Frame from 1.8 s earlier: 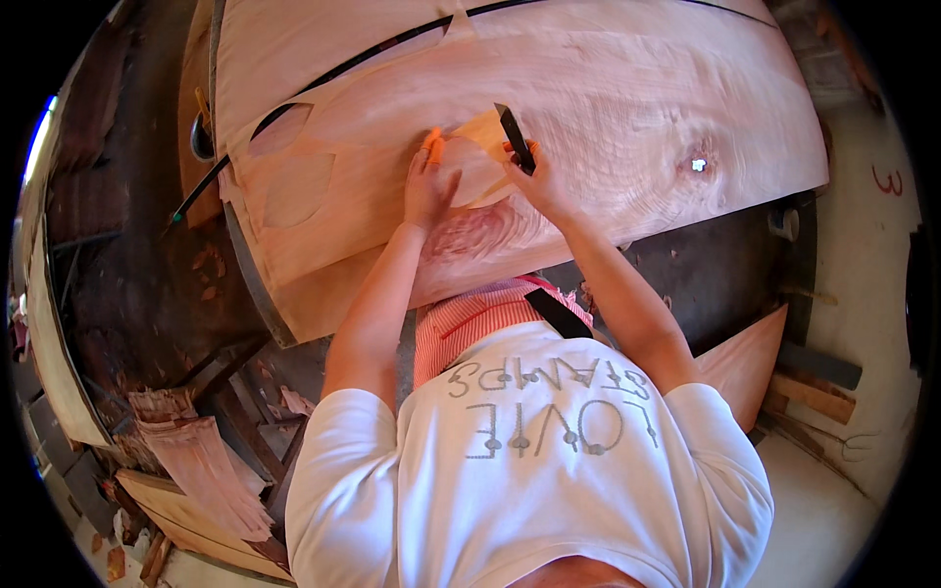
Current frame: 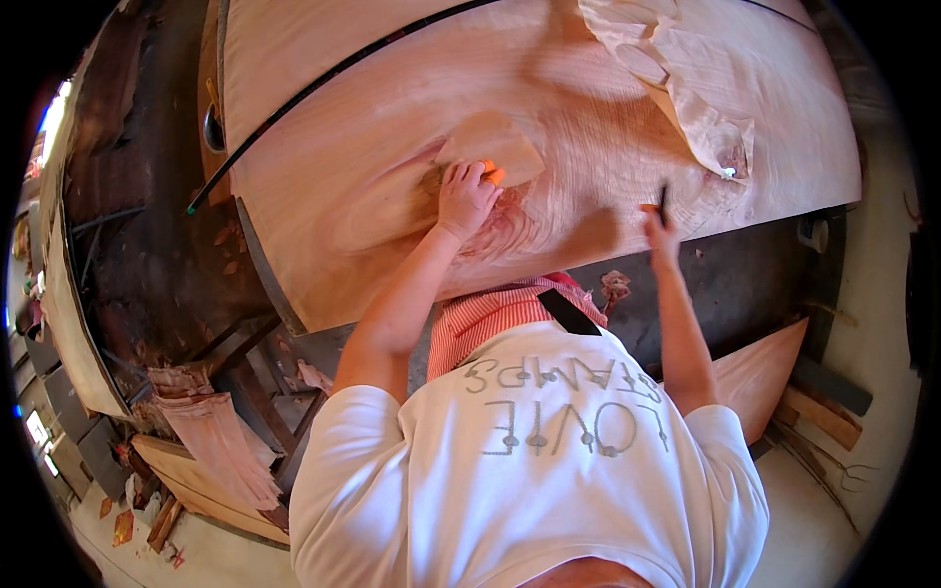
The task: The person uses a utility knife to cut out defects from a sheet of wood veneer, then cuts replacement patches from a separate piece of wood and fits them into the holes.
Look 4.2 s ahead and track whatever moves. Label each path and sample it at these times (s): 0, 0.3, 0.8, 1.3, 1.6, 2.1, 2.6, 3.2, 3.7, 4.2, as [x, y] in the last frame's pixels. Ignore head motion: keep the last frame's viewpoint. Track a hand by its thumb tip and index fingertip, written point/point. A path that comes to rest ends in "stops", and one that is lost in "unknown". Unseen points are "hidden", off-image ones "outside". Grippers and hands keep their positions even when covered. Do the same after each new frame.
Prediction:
black utility knife: [663, 204] [583, 170] [628, 192] [615, 200] [597, 192] [586, 194] [549, 176] [544, 168] stops
leaf-shaped veneer patch: [493, 147] [510, 161] [576, 147] [588, 157] [553, 145] [536, 150] [479, 169] stops
long veneer offcut with cut-out holes: [672, 84] [678, 60] stops
jagged veneer scrap: hidden hidden hidden [449, 191] [449, 191] [459, 200] [315, 155] [326, 163] stops
reddish knotty veneer scrap: hidden hidden [512, 174] [535, 222] [521, 261] [539, 277] hidden hidden hidden hidden
left hand: [499, 195]/[497, 179] [517, 211]/[519, 192] [493, 189]/[479, 163] [519, 243]/[520, 234] [520, 270]/[515, 265] [451, 196]/[440, 175] [375, 190]/[342, 173] [441, 218]/[428, 192] stops
right hand: [650, 209]/[645, 208] [562, 182]/[572, 176] [615, 175]/[618, 177] [610, 185]/[612, 188] [588, 177]/[592, 181] [576, 178]/[580, 182] [532, 180]/[540, 180] stops

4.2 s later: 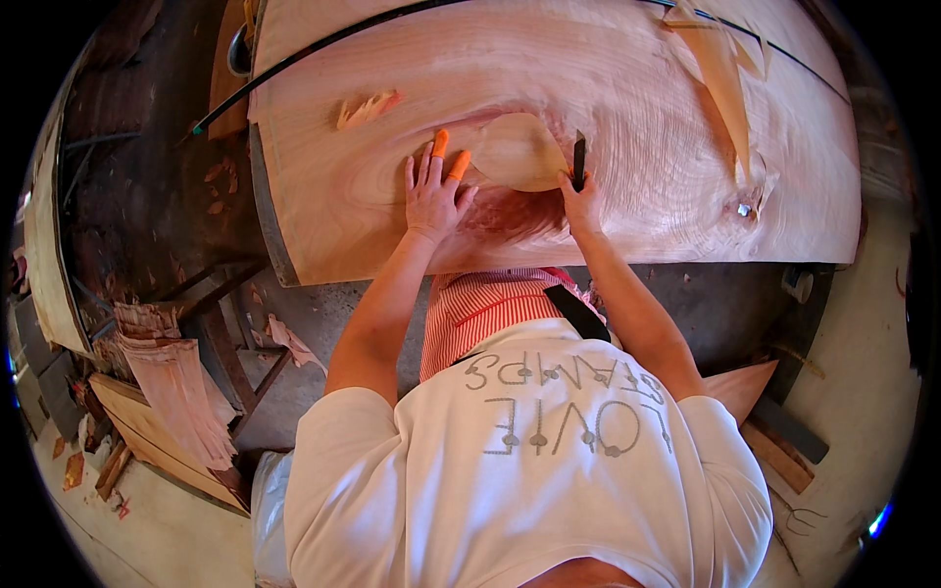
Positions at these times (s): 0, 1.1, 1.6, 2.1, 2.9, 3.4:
black utility knife: [578, 165] [595, 207] [633, 232] [776, 239] hidden hidden
left hand: [473, 189]/[465, 156] [470, 187]/[464, 158] [473, 184]/[470, 152] [459, 187]/[453, 152] [460, 188]/[443, 149] [464, 190]/[442, 152]
right hand: [561, 175]/[570, 174] [589, 216]/[587, 213] [626, 240]/[624, 233] [768, 245]/[770, 237] unknown

